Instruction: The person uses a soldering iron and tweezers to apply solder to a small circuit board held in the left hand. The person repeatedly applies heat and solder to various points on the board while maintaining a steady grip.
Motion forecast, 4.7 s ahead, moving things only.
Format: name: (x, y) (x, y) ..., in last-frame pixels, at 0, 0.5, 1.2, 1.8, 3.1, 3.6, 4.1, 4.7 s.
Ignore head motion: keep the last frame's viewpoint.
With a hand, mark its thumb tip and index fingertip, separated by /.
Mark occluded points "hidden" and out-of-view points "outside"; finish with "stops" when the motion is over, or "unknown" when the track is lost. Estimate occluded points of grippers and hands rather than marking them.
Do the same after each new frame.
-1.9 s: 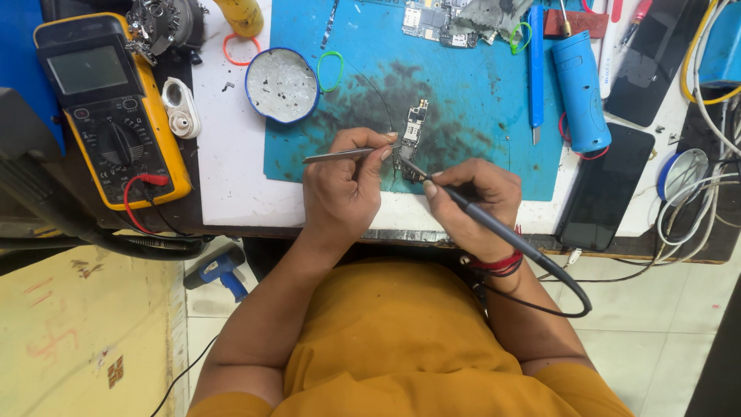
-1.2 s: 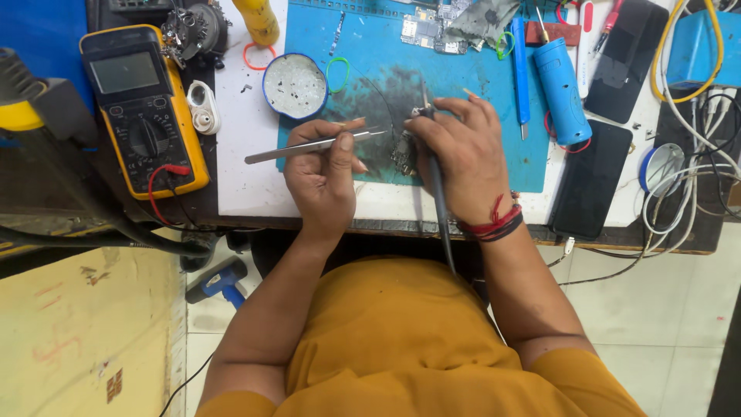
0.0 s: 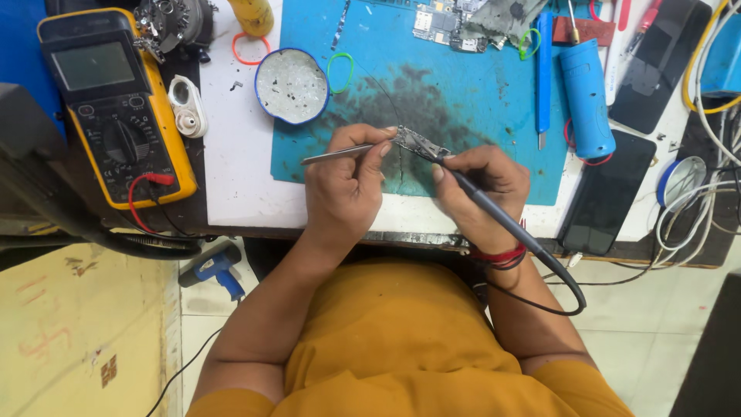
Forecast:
grey soldering iron: (491, 208) (489, 206) (491, 206) (490, 205) (524, 197) (505, 206) stops
right hand: (439, 168)/(452, 164) (437, 168)/(447, 165) (439, 168)/(449, 165) (436, 168)/(446, 163) (451, 155)/(459, 145) (442, 160)/(448, 160) stops

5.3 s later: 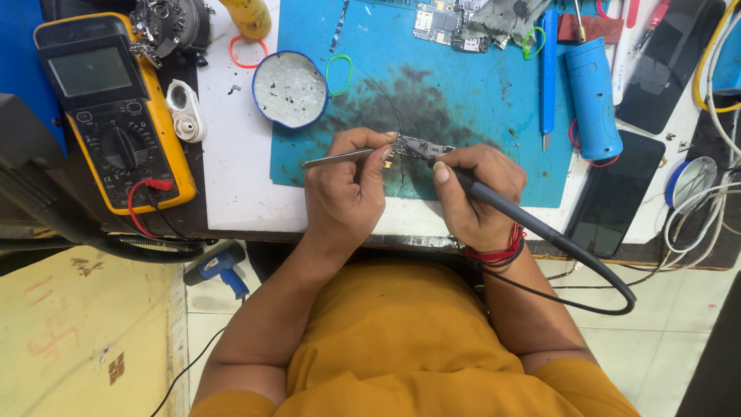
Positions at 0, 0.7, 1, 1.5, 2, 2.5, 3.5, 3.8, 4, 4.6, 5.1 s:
grey soldering iron: (505, 207) (505, 208) (504, 208) (506, 210) (448, 192) (490, 194) (498, 208) stops
metal tweezers: (347, 156) (346, 156) (346, 156) (347, 155) (342, 156) (352, 159) (362, 161) stops
left hand: (383, 145)/(381, 140) (383, 145)/(383, 140) (382, 146)/(381, 141) (382, 146)/(382, 141) (382, 146)/(378, 139) (391, 151)/(388, 146) (400, 156)/(399, 150) stops
right hand: (440, 162)/(446, 164) (440, 164)/(446, 164) (438, 164)/(445, 164) (439, 163)/(446, 164) (429, 165)/(436, 134) (459, 162)/(480, 131) (446, 169)/(458, 167) stops

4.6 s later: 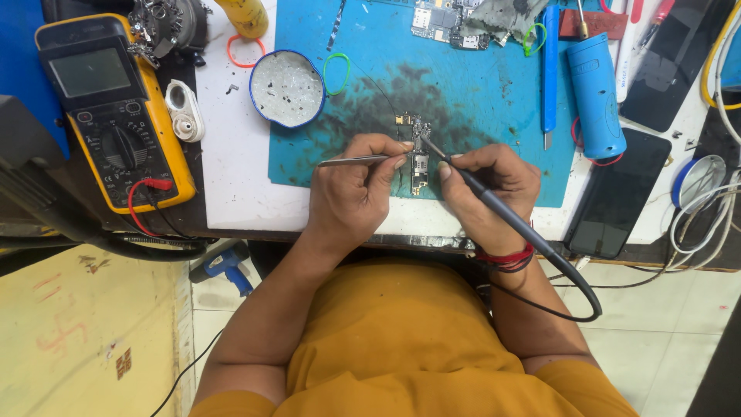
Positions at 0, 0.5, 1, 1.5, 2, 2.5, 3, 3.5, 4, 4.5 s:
grey soldering iron: (498, 205) (497, 205) (496, 206) (498, 207) (499, 207) (496, 209) (497, 209) (501, 212) (510, 213) (444, 214)
metal tweezers: (361, 160) (361, 159) (361, 159) (361, 161) (360, 161) (360, 160) (360, 160) (360, 160) (359, 159) (299, 153)
left hand: (400, 154)/(397, 149) (399, 155)/(398, 148) (400, 155)/(397, 149) (399, 155)/(396, 150) (398, 155)/(393, 151) (398, 155)/(396, 150) (398, 154)/(395, 148) (397, 155)/(395, 150) (397, 154)/(395, 149) (335, 146)/(327, 136)
right hand: (445, 166)/(457, 165) (446, 165)/(457, 164) (446, 165)/(456, 164) (446, 164)/(457, 164) (450, 163)/(461, 163) (443, 167)/(452, 166) (442, 169)/(452, 168) (444, 171)/(454, 173) (453, 166)/(461, 163) (419, 174)/(406, 158)

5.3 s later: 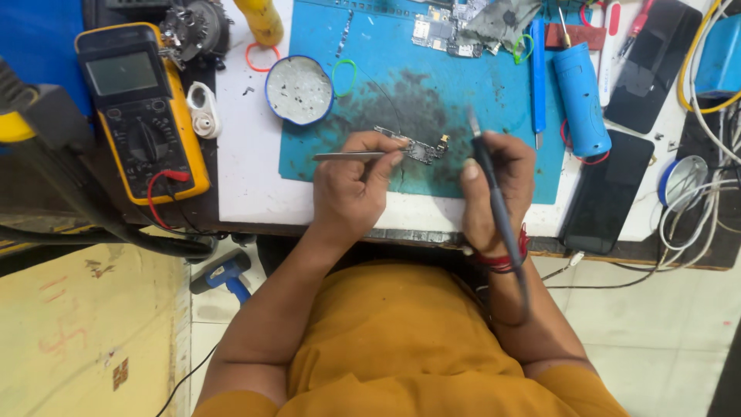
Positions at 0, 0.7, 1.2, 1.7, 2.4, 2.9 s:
right hand: (466, 165)/(482, 138) (441, 174)/(452, 171) (441, 174)/(451, 171) (441, 176)/(451, 173) stops

